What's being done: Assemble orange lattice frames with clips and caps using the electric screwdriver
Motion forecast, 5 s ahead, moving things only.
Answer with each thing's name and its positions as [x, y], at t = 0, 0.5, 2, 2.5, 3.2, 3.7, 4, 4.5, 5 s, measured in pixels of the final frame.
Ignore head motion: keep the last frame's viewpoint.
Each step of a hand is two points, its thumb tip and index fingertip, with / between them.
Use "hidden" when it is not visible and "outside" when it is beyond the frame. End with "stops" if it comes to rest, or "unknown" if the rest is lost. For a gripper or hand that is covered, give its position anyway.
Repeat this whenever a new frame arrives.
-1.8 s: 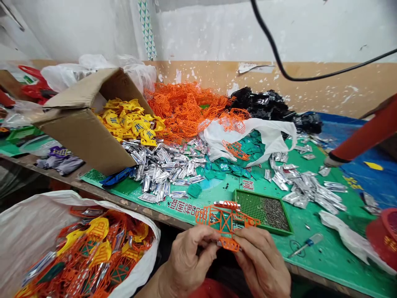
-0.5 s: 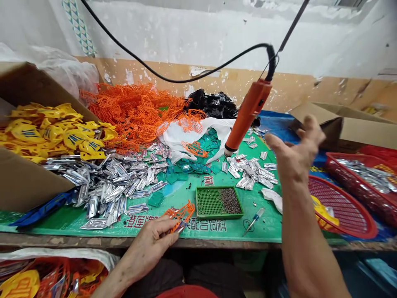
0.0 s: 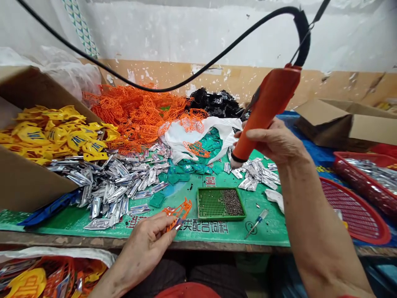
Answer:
orange lattice frame with green insert and silver clips: [176, 218] [179, 240] [190, 243] [188, 239] [181, 247] [182, 247] [183, 249] [176, 233] [177, 227]
orange electric screwdriver: [264, 113] [251, 150] [249, 158] [260, 148] [233, 179] [236, 179] [244, 186] [298, 156] [262, 159]
left hand: [181, 228]/[183, 239] [184, 237]/[189, 240] [197, 238]/[190, 253] [196, 235]/[200, 246] [191, 241]/[195, 246] [192, 242]/[198, 245] [193, 246]/[196, 251] [179, 229]/[180, 231] [180, 223]/[178, 226]
right hand: [244, 132]/[246, 119] [224, 163]/[229, 153] [223, 170]/[227, 166] [231, 162]/[237, 162] [204, 199]/[217, 157] [199, 203]/[212, 160] [195, 215]/[207, 172] [237, 175]/[247, 156] [231, 172]/[236, 172]

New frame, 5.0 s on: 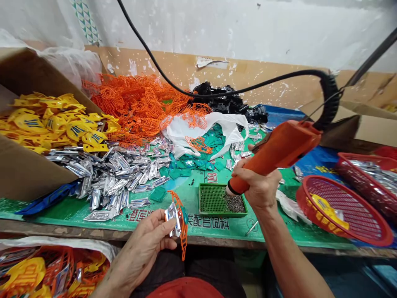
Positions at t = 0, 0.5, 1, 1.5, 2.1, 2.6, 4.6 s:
orange lattice frame with green insert and silver clips: [179, 222] [182, 221] [182, 219] [184, 220] [182, 220] [183, 219] [150, 244]
orange electric screwdriver: [271, 156] [266, 159] [264, 158] [285, 152] [248, 153] [249, 156] [275, 111]
left hand: [182, 218]/[180, 221] [185, 218]/[176, 228] [188, 210]/[183, 221] [187, 210]/[184, 219] [185, 212]/[183, 221] [185, 213]/[186, 220] [147, 230]/[147, 210]
right hand: [236, 168]/[241, 168] [233, 169]/[237, 170] [231, 170]/[237, 169] [241, 166]/[250, 158] [188, 191]/[194, 184] [187, 190]/[192, 187] [224, 164]/[269, 135]

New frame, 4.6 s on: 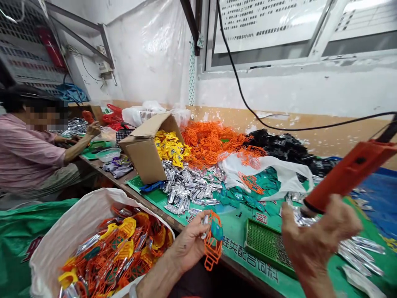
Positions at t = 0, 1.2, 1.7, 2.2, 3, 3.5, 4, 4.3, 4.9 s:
orange lattice frame with green insert and silver clips: [213, 238] hidden hidden [201, 205] [199, 207] [216, 213] [220, 209] stops
yellow cap with blue stripes: hidden hidden hidden hidden [206, 167] [222, 199] [233, 202] [246, 213] [244, 214]
bunch of yellow plastic caps: hidden [172, 145] [178, 149] [197, 161] stops
right hand: [282, 202]/[330, 189] [164, 144]/[165, 140] [173, 154]/[174, 149] [201, 163]/[201, 160] [210, 171]/[208, 174] [224, 208]/[215, 190] [230, 212]/[234, 190] [249, 226]/[251, 200] [240, 230]/[248, 203]

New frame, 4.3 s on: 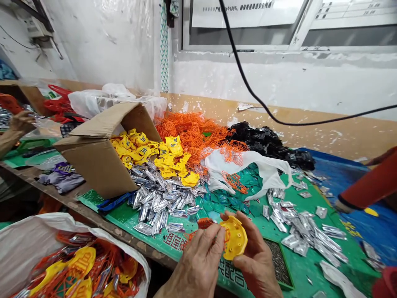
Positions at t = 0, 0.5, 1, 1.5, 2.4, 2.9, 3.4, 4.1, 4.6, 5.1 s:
orange lattice frame with green insert and silver clips: [202, 232] [202, 230] [201, 232] [209, 244] [201, 293] [213, 296] outside outside stops
orange electric screwdriver: [372, 184] [372, 184] [372, 184] [372, 184] [372, 184] [372, 184] [369, 216] [349, 235] [336, 230] [338, 233]
yellow cap with blue stripes: [233, 237] [231, 236] [228, 237] [213, 233] [211, 251] [222, 256] [226, 261] [234, 265] stops
left hand: [211, 258]/[225, 228] [219, 258]/[231, 230] [214, 259]/[226, 233] [217, 250]/[226, 251] [221, 267]/[221, 270] [229, 265]/[227, 272] [233, 270]/[231, 274] [244, 277]/[241, 280] stops
right hand: [239, 259]/[238, 215] [228, 262]/[234, 219] [227, 261]/[232, 220] [216, 233]/[210, 213] [210, 253]/[203, 229] [372, 194]/outside [306, 194]/[310, 181] [290, 234]/[295, 236] [285, 233]/[292, 233] [283, 234]/[289, 236]

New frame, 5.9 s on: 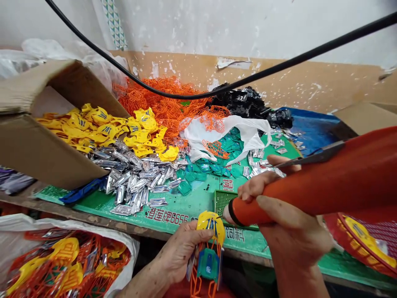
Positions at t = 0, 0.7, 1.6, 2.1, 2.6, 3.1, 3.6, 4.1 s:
orange electric screwdriver: [316, 184] [298, 183] [324, 198] [318, 178] [304, 185] [301, 186] [312, 186] [329, 198]
left hand: [219, 233]/[220, 231] [219, 232]/[219, 231] [218, 238]/[217, 242] [214, 231]/[213, 235] [215, 232]/[212, 237] [215, 234]/[213, 235] [216, 232]/[215, 232] [214, 225]/[212, 225]
right hand: [255, 194]/[273, 160] [237, 197]/[238, 186] [240, 205]/[248, 177] [262, 186]/[272, 181] [256, 191]/[260, 195] [254, 191]/[260, 195] [262, 189]/[269, 191] [267, 205]/[284, 170]

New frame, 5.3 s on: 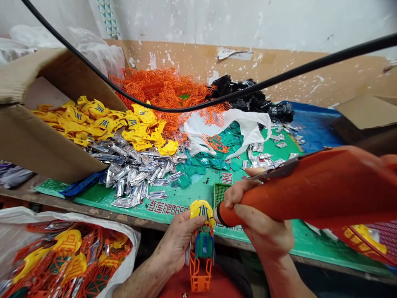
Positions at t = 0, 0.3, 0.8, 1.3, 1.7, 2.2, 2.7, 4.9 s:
orange lattice frame with green insert and silver clips: [203, 246] [201, 243] [195, 239] [197, 243] [198, 246] [201, 249] [204, 247] [180, 236]
orange electric screwdriver: [307, 189] [307, 188] [315, 170] [285, 175] [282, 176] [278, 175] [311, 174] hidden
yellow cap with blue stripes: [202, 213] [200, 209] [196, 206] [199, 210] [200, 213] [202, 215] [205, 215] [196, 213]
left hand: [212, 217]/[209, 218] [209, 213]/[206, 214] [203, 210]/[202, 213] [206, 215]/[206, 217] [209, 219]/[208, 220] [202, 217]/[208, 223] [202, 214]/[206, 219] [184, 216]/[198, 221]
right hand: [234, 204]/[238, 192] [233, 202]/[236, 193] [252, 182]/[266, 160] [243, 184]/[253, 167] [240, 184]/[249, 173] [236, 184]/[245, 181] [260, 188]/[276, 168] unknown

